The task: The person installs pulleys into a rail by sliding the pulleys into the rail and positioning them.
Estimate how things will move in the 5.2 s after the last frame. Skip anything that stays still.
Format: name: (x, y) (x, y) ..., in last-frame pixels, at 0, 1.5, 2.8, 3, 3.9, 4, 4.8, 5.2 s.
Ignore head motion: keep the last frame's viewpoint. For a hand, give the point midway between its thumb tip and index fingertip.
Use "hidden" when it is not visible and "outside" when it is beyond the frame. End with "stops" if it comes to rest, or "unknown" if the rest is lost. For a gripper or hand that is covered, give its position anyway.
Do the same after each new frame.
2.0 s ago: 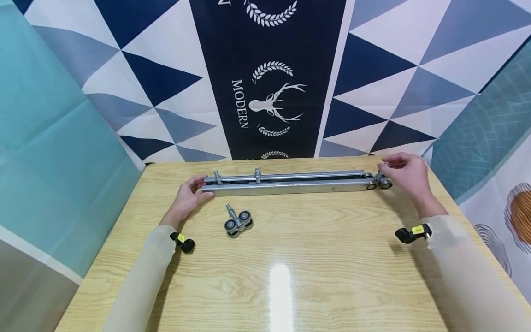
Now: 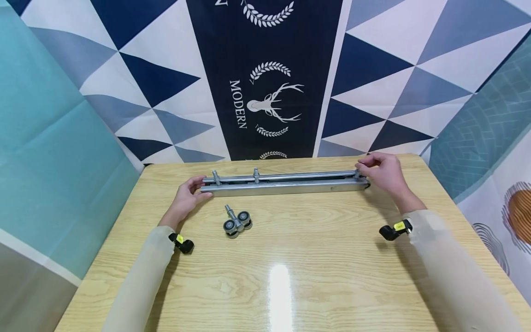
metal four-wheel pulley with bolt: (357, 175) (308, 176) (300, 177) stops
right hand: (367, 164) (316, 169) (307, 166) (308, 163) (284, 179) (277, 183) (246, 197) (234, 202)

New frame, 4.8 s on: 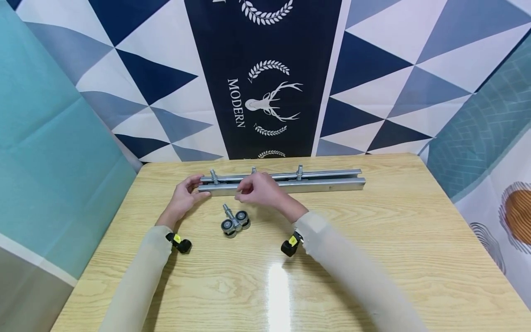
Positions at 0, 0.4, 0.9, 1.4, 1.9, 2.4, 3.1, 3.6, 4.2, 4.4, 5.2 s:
right hand: (245, 196) (232, 202) (223, 208) (225, 209) (236, 214) (233, 213) (231, 206) (237, 207) (236, 208) (232, 208) (237, 212)

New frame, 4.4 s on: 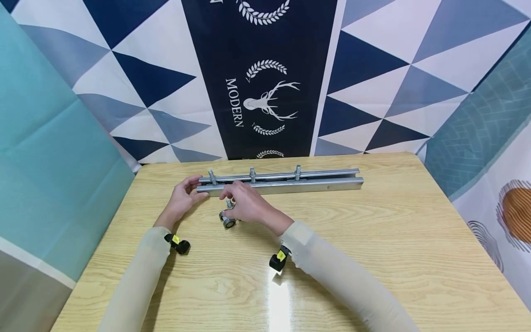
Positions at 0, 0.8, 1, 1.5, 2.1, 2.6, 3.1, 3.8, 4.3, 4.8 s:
metal four-wheel pulley with bolt: (229, 217) (230, 216) (229, 217) (229, 217) (238, 216) (254, 217) (278, 207) (314, 185) (339, 174) (357, 171)
right hand: (230, 207) (235, 210) (235, 211) (235, 211) (247, 211) (265, 212) (288, 201) (324, 176) (347, 165) (365, 160)

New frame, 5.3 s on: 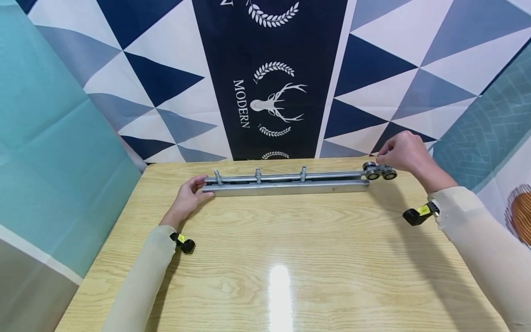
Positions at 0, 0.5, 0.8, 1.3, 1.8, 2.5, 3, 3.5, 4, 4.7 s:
metal four-wheel pulley with bolt: (379, 171) (384, 170) (382, 174) (380, 179) (379, 181) (379, 181) (379, 180) (376, 181) (372, 179) (356, 176)
right hand: (389, 161) (396, 161) (394, 164) (389, 171) (388, 171) (390, 163) (392, 163) (388, 164) (382, 163) (365, 165)

